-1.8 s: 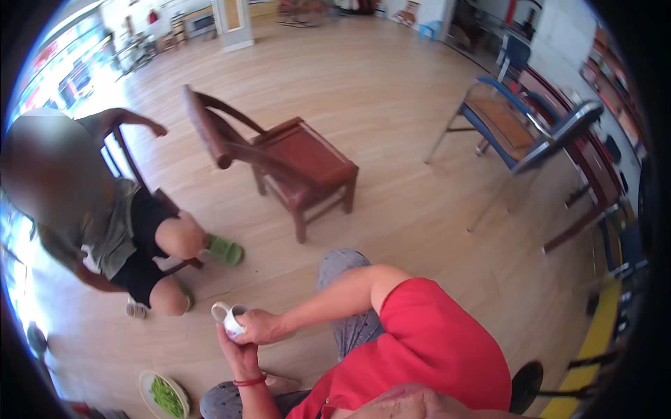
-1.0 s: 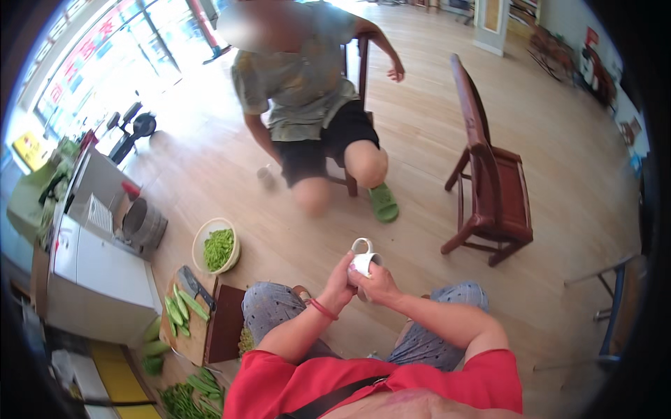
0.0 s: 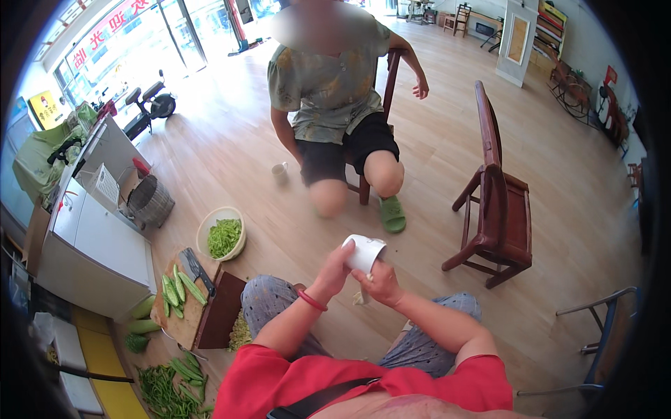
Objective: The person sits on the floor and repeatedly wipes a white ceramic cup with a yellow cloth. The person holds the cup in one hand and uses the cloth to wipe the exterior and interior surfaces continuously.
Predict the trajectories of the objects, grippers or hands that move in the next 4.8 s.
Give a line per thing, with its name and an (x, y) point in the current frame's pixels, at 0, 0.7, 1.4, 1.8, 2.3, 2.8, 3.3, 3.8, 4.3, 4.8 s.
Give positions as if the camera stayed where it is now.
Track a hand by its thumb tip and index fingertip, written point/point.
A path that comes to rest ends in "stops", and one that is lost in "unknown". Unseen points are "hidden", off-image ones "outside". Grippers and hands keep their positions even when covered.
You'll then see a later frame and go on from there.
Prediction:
white ceramic cup with pink flowers: (363, 253) (351, 258) (346, 268) (349, 266) (358, 260) (368, 259) (370, 269) (372, 272) (367, 266) (374, 273)
pale yellow cloth: (361, 294) (339, 295) (355, 300) (339, 302) (360, 283) (358, 297) (376, 305) (365, 304) (367, 295) (370, 303)
left hand: (352, 243)/(363, 242) (339, 238)/(354, 244) (330, 243)/(348, 248) (338, 244)/(351, 249) (345, 241)/(358, 246) (355, 242)/(364, 249) (361, 244)/(373, 256) (358, 246)/(375, 251) (356, 247)/(368, 250) (365, 256)/(375, 261)
right hand: (353, 273)/(358, 252) (336, 282)/(346, 254) (338, 288)/(337, 263) (339, 286)/(344, 262) (349, 279)/(353, 256) (357, 276)/(362, 260) (360, 300)/(364, 270) (362, 293)/(366, 269) (355, 286)/(363, 265) (363, 290)/(371, 269)

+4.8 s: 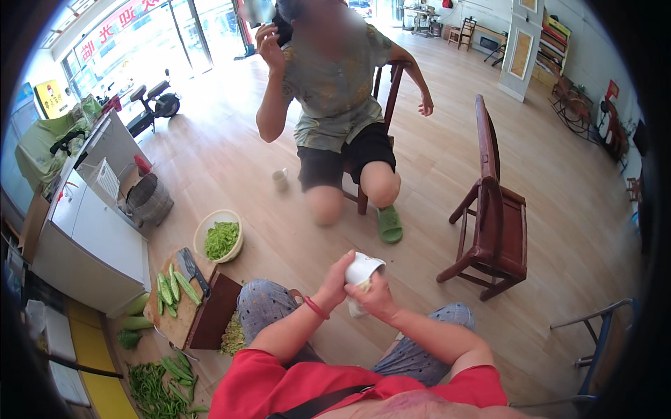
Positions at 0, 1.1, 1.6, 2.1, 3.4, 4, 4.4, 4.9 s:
white ceramic cup with pink flowers: (363, 269) (356, 261) (360, 273) (362, 271) (344, 259) (338, 259) (345, 253) (345, 259)
pale yellow cloth: (359, 299) (352, 294) (364, 292) (360, 302) (342, 247) (338, 266) (356, 268) (348, 268)
left hand: (353, 253)/(364, 258) (348, 243)/(358, 251) (351, 252)/(363, 262) (352, 251)/(366, 261) (333, 251)/(344, 253) (328, 249)/(333, 260) stops
right hand: (351, 285)/(359, 265) (348, 280)/(352, 261) (354, 294)/(357, 277) (358, 292)/(364, 280) (343, 272)/(343, 254) (341, 255)/(346, 235) (370, 226)/(355, 224) (338, 258)/(339, 237)

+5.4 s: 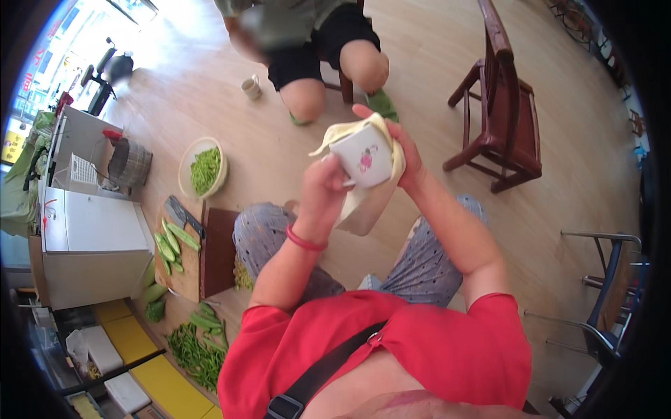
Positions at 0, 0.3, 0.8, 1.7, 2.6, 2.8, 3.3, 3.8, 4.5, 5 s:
white ceramic cup with pink flowers: (363, 156) (369, 163) (411, 198) (393, 184) (394, 197) (392, 191) (397, 187) (399, 262) (407, 210) (405, 177)
pale yellow cloth: (377, 185) (396, 205) (412, 262) (407, 236) (403, 246) (403, 241) (408, 222) (377, 247) (397, 201) (394, 169)
left hand: (331, 156)/(333, 174) (327, 160)/(334, 177) (382, 224)/(390, 248) (374, 203)/(368, 237) (397, 217)/(386, 225) (396, 210)/(383, 222) (399, 215)/(379, 222) (397, 263)/(397, 241) (396, 209)/(393, 206) (397, 177)/(394, 177)
right hand: (385, 121)/(354, 114) (400, 132)/(361, 130) (449, 164)/(418, 161) (424, 152)/(392, 152) (414, 166)/(390, 172) (413, 168)/(392, 170) (432, 156)/(413, 155) (394, 252)/(376, 230) (403, 199)/(389, 193) (398, 169)/(394, 167)

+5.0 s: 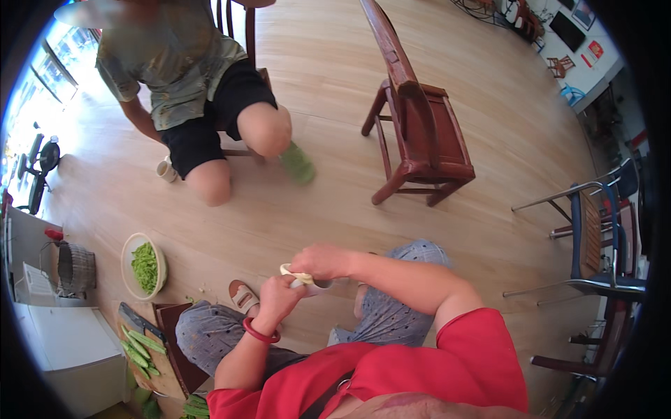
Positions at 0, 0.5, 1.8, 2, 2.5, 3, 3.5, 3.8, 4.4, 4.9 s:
white ceramic cup with pink flowers: (313, 283) (321, 278) (309, 288) (294, 286) (254, 298) (240, 317) (246, 287) (241, 319) (250, 360) (270, 341)
pale yellow cloth: (299, 277) (307, 270) (297, 271) (289, 265) (294, 306) (286, 318) (286, 302) (289, 323) (304, 344) (297, 363)
left hand: (304, 289)/(302, 285) (312, 281)/(307, 280) (299, 292)/(298, 287) (284, 302)/(281, 297) (264, 318)/(254, 327) (251, 338)/(243, 345) (257, 313)/(249, 321) (255, 342)/(247, 351) (273, 386)/(256, 376) unknown
right hand: (304, 275)/(299, 273) (309, 268)/(308, 266) (305, 268)/(299, 264) (297, 269)/(292, 262) (273, 288)/(270, 282) (263, 304)/(258, 293) (268, 282)/(266, 274) (266, 302)/(262, 292) (279, 323)/(274, 310) (279, 346)/(272, 335)

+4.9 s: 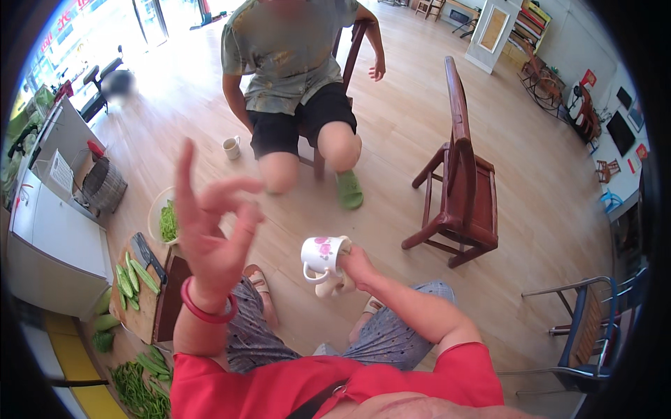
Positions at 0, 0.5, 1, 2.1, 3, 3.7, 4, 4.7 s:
white ceramic cup with pink flowers: (324, 255) (321, 281) (325, 300) (304, 281) (307, 307) (316, 270) (319, 267) (320, 280)
pale yellow cloth: (334, 282) (337, 308) (336, 317) (326, 302) (308, 293) (364, 284) (355, 268) (338, 264)
left hand: (250, 207)/(191, 145) (320, 303)/(331, 297) (327, 321)/(337, 316) (316, 305)/(300, 306) (316, 318)/(305, 313) (326, 283)/(311, 285) (329, 286)/(320, 292) (326, 292)/(321, 288)
right hand: (331, 258)/(326, 252) (329, 280)/(322, 272) (328, 295)/(324, 289) (317, 281)/(313, 276) (317, 290)/(315, 287) (375, 253)/(360, 253) (348, 268)/(340, 269) (324, 271)/(321, 270)

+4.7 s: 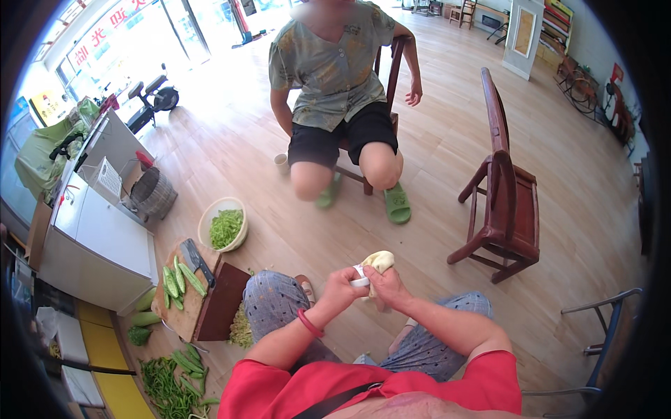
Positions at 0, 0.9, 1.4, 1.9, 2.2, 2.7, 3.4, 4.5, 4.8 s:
white ceramic cup with pink flowers: (362, 277) (360, 273) (352, 264) (341, 284) (348, 262) (346, 280) (340, 275) (326, 267) (334, 275)
pale yellow cloth: (379, 264) (382, 278) (371, 275) (362, 291) (354, 285) (348, 304) (351, 295) (342, 281) (339, 296)
left hand: (366, 287)/(362, 284) (355, 269)/(356, 259) (344, 258)/(354, 248) (333, 277)/(345, 271) (335, 256)/(350, 257) (335, 260)/(345, 263) (323, 257)/(341, 257) (315, 262)/(327, 254) (320, 261)/(335, 261)
right hand: (366, 270)/(364, 269) (363, 278)/(364, 274) (345, 284)/(346, 270) (337, 301)/(338, 284) (337, 292)/(333, 277) (330, 306)/(330, 286) (331, 304)/(331, 278) (332, 274)/(329, 262) (321, 299)/(319, 288)

